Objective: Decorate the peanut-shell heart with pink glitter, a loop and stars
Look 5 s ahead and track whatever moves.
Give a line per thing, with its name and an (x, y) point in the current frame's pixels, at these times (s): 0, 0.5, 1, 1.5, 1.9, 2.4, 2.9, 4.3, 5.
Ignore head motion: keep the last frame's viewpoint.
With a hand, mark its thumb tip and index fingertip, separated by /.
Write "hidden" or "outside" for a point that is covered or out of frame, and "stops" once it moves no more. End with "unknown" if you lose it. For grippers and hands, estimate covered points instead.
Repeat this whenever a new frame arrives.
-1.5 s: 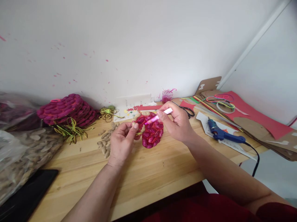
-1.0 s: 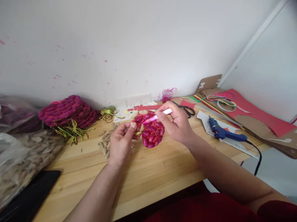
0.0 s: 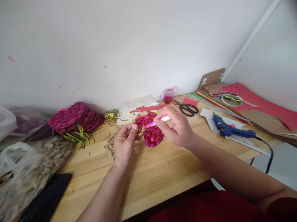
right hand: (156, 120)/(157, 123) (156, 120)/(157, 123) (155, 122)/(156, 125) (152, 127)/(154, 129) (152, 126)/(154, 128) (156, 120)/(157, 122) (157, 117)/(159, 119) (154, 120)/(157, 124) (154, 120)/(157, 125)

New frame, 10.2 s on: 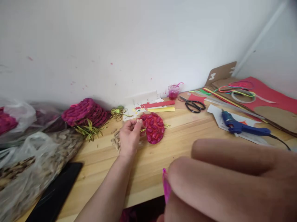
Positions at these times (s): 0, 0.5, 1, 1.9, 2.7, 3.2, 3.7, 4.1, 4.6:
pink painted peanut-shell ornament: (153, 128) (153, 129) (153, 131) (154, 133) (154, 134) (155, 134) stops
white and pink brush pen: hidden (160, 116) (157, 126) (161, 124) (157, 129) (159, 130) (160, 124) stops

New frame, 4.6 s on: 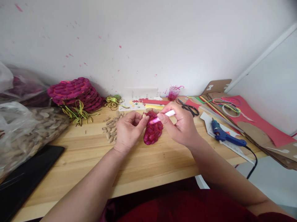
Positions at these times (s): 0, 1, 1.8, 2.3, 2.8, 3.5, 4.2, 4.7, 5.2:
white and pink brush pen: (162, 117) (163, 119) (158, 126) (160, 120) (165, 128) (164, 129) (167, 122) (168, 120) (186, 84)
right hand: (161, 113)/(163, 117) (161, 120)/(160, 121) (157, 128)/(156, 130) (160, 121)/(158, 123) (160, 130)/(161, 129) (159, 130)/(159, 129) (165, 121)/(166, 122) (167, 119)/(167, 121) (187, 80)/(186, 82)

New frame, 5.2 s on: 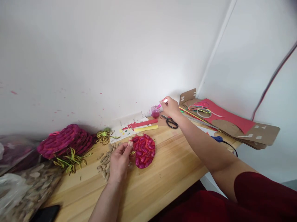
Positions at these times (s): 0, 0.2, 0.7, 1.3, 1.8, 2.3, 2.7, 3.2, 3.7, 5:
pink painted peanut-shell ornament: (143, 150) (144, 149) (147, 146) (144, 146) stops
white and pink brush pen: (161, 104) (159, 105) (158, 106) (159, 108) (149, 125) (148, 128) (149, 128) (150, 127) (153, 124) (152, 126)
right hand: (161, 102)/(161, 103) (157, 103)/(159, 105) (155, 106)/(158, 105) (158, 103)/(159, 107) (148, 125)/(148, 124) (145, 129)/(147, 130) (147, 129)/(147, 130) (148, 126)/(149, 128) stops

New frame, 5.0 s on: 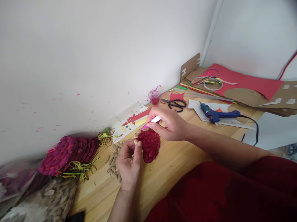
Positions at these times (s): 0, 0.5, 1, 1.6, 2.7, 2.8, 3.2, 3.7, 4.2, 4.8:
white and pink brush pen: (151, 123) (152, 119) (154, 116) (153, 115) (155, 114) (154, 115) (154, 115) (156, 113) (154, 114) (153, 114)
left hand: (140, 143)/(138, 146) (139, 143)/(137, 146) (137, 143)/(136, 145) (137, 143)/(135, 145) (138, 143)/(136, 145) (138, 143)/(136, 145) (138, 143)/(136, 145) (137, 142)/(135, 144) (135, 140)/(135, 141) (135, 138)/(135, 135)
right hand: (149, 124)/(150, 124) (150, 121)/(150, 121) (150, 116)/(154, 117) (151, 112)/(155, 114) (151, 113)/(156, 114) (150, 113)/(156, 114) (150, 113)/(155, 114) (151, 111)/(157, 112) (150, 112)/(155, 113) (148, 114)/(153, 113)

